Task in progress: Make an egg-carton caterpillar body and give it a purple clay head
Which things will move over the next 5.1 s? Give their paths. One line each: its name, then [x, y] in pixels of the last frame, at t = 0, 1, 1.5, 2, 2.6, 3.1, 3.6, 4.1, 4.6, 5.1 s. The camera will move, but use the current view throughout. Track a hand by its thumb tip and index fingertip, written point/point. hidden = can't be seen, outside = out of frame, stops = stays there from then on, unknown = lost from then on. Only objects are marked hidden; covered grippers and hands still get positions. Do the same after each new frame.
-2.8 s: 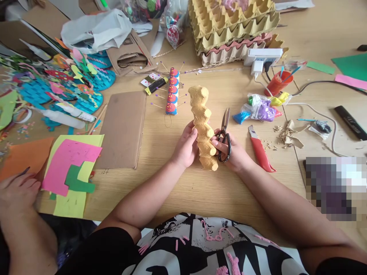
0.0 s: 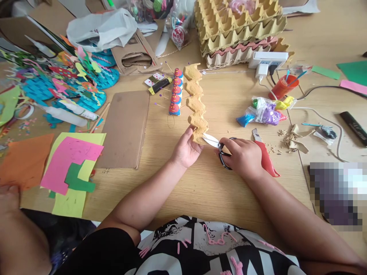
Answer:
yellow egg-carton strip: [196, 105] [227, 118] [221, 123] [221, 121] [216, 123] [212, 123] [214, 125] [216, 125] [216, 126] [217, 129]
black-handled scissors: [221, 147] [247, 136] [245, 137] [243, 138] [242, 139] [236, 131] [283, 136] [280, 145] [284, 146] [294, 150]
left hand: [193, 125]/[198, 122] [216, 148]/[214, 130] [214, 143]/[213, 138] [215, 144]/[213, 138] [220, 150]/[216, 132] [218, 144]/[213, 128] stops
right hand: [217, 147]/[219, 143] [229, 138]/[223, 129] unknown

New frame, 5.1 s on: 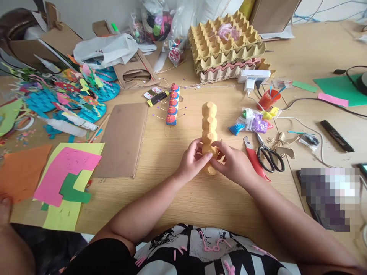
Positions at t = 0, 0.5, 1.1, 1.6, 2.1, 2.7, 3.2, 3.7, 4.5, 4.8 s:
small bag of purple clay: [259, 124] [259, 124] [259, 124] [259, 124] [258, 126] [230, 139] [218, 156] [216, 154] [218, 153] [218, 152]
left hand: [212, 153]/[206, 139] [207, 153]/[210, 147] [210, 154]/[214, 145] [213, 154]/[215, 144] [212, 153]/[213, 148] [209, 152]/[211, 147] [210, 151]/[210, 149] [207, 152]/[209, 154] stops
right hand: [210, 158]/[210, 147] [218, 150]/[217, 144] [231, 151]/[230, 153] [252, 131]/[251, 125] [252, 130]/[254, 119] [231, 131]/[225, 137] [213, 157]/[215, 156] [210, 161]/[212, 152] [216, 154]/[214, 150] [216, 152]/[214, 152]

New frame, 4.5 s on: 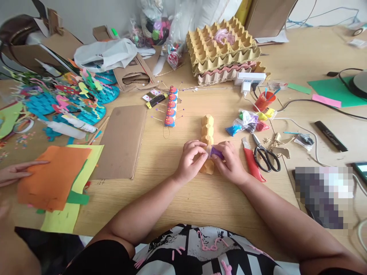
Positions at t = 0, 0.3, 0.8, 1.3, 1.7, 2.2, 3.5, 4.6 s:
left hand: [206, 153]/[206, 157] [208, 154]/[207, 156] [208, 156]/[207, 157] [208, 156]/[205, 159] [208, 156]/[205, 160] [209, 154]/[206, 158] [207, 151]/[206, 154] [212, 145]/[210, 152]
right hand: [213, 154]/[211, 150] [213, 153]/[211, 152] [213, 153]/[213, 151] [212, 153]/[210, 150] [211, 154]/[209, 150] [213, 152]/[211, 147] [213, 150]/[209, 145] [217, 145]/[213, 141]

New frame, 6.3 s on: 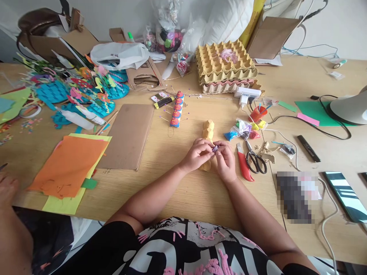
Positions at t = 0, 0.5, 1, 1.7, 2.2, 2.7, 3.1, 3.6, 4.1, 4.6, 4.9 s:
left hand: [215, 153]/[211, 157] [212, 153]/[213, 156] [214, 151]/[210, 152] [211, 152]/[211, 153] [207, 148]/[206, 151] [207, 146]/[208, 152] [205, 143]/[205, 149] [210, 147]/[208, 148] [212, 149]/[211, 146] [211, 148]/[209, 149] [211, 149]/[209, 149]
right hand: [217, 151]/[216, 156] [214, 152]/[213, 155] [213, 151]/[211, 151] [215, 152]/[213, 155] [215, 153]/[214, 157] [204, 159]/[209, 139] [207, 154]/[208, 145] [214, 147]/[212, 150] [220, 150]/[211, 140] [216, 149]/[213, 141] [220, 148]/[216, 145]

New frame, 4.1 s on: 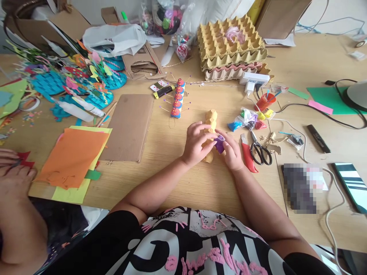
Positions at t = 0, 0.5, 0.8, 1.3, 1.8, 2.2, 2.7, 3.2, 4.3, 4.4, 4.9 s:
left hand: [215, 140]/[214, 137] [214, 139]/[212, 140] [214, 140]/[212, 141] [214, 139]/[214, 136] [214, 138]/[213, 134] [213, 139]/[214, 137] [214, 139]/[214, 135] [214, 139]/[215, 138] [213, 137]/[213, 138] [213, 136]/[213, 137] [208, 131]/[208, 126]
right hand: [223, 141]/[214, 130] [220, 140]/[216, 132] [223, 138]/[219, 136] [219, 141]/[220, 135] [219, 140]/[218, 137] [218, 141]/[218, 139] [218, 141]/[220, 136] [217, 141]/[218, 137] [220, 136]/[220, 138] [221, 135]/[222, 137] [227, 132]/[228, 135]

